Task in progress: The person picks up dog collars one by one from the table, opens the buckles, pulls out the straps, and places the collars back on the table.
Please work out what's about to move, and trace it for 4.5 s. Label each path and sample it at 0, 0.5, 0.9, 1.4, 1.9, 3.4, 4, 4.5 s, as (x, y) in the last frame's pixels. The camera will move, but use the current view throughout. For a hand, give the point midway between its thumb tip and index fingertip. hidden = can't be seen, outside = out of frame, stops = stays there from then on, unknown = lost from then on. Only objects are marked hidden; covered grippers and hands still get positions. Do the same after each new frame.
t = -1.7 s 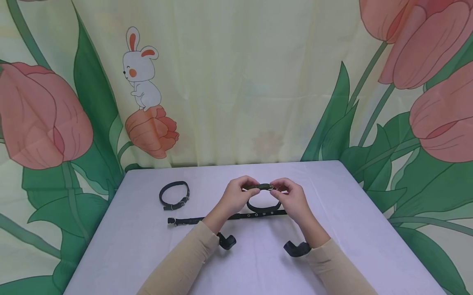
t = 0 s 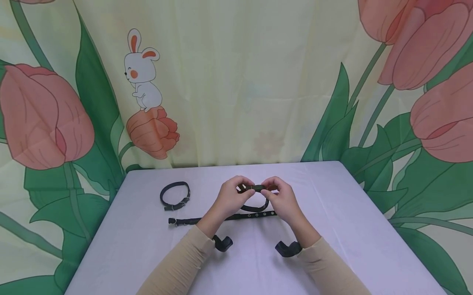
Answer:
black dog collar with metal buckle: (254, 208) (253, 209) (252, 211) (251, 212) (251, 213) (251, 213) (251, 214) (250, 218)

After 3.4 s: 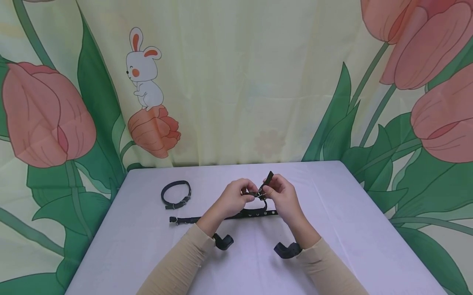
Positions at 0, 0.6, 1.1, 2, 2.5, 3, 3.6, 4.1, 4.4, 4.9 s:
left hand: (258, 196) (259, 197) (259, 198) (257, 197) (257, 193) (254, 189) (247, 186) (248, 187) (245, 186) (242, 187)

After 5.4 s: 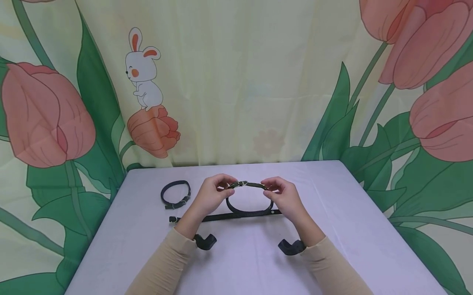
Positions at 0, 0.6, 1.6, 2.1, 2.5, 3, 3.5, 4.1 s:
black dog collar with metal buckle: (249, 213) (245, 214) (237, 218) (234, 218) (233, 220) (230, 222) stops
left hand: (238, 187) (230, 186) (208, 189) (198, 194) (193, 200) (188, 204) (183, 211) (181, 219)
right hand: (266, 188) (269, 189) (275, 189) (278, 192) (281, 193) (284, 197) (284, 206) (285, 212)

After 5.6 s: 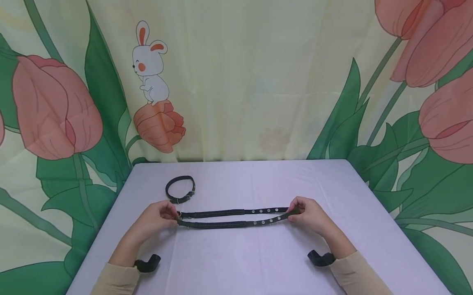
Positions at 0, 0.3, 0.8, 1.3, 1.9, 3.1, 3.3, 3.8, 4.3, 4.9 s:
black dog collar with metal buckle: (180, 189) (180, 189) (180, 189) (180, 189) (180, 189) (180, 189) (180, 189) (180, 189) (178, 183) (176, 180)
left hand: (178, 221) (175, 218) (172, 205) (173, 197) (172, 194) (173, 193) (173, 193) (175, 194) stops
right hand: (292, 216) (294, 215) (292, 201) (275, 195) (247, 188) (213, 188) (210, 189) (203, 189) (198, 190) (193, 191)

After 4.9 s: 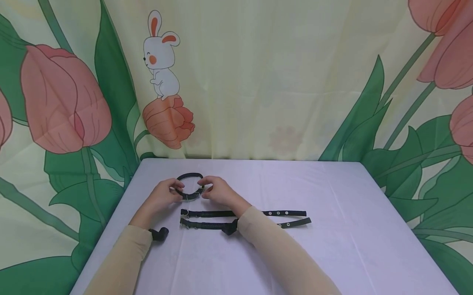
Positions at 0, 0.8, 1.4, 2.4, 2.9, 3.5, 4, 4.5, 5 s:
black dog collar with metal buckle: (190, 186) (193, 183) (196, 183) (203, 185) (209, 189) (216, 194) (221, 197) (224, 198) (225, 197)
left hand: (185, 193) (187, 188) (190, 187) (198, 184) (204, 185) (212, 188) (221, 189) (223, 189) (227, 188)
right hand: (201, 190) (203, 188) (206, 185) (214, 183) (220, 182) (227, 185) (231, 189) stops

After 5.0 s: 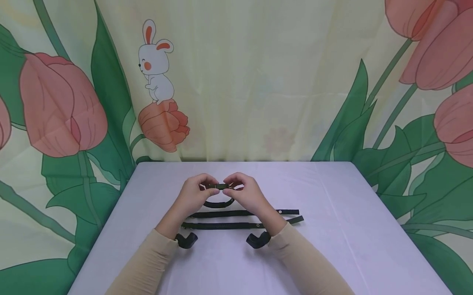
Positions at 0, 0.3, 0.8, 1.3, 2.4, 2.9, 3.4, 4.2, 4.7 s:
left hand: (221, 188) (222, 188) (221, 188) (227, 186) (227, 191) (227, 193) (227, 194) (229, 194) (230, 191)
right hand: (225, 187) (226, 186) (231, 182) stops

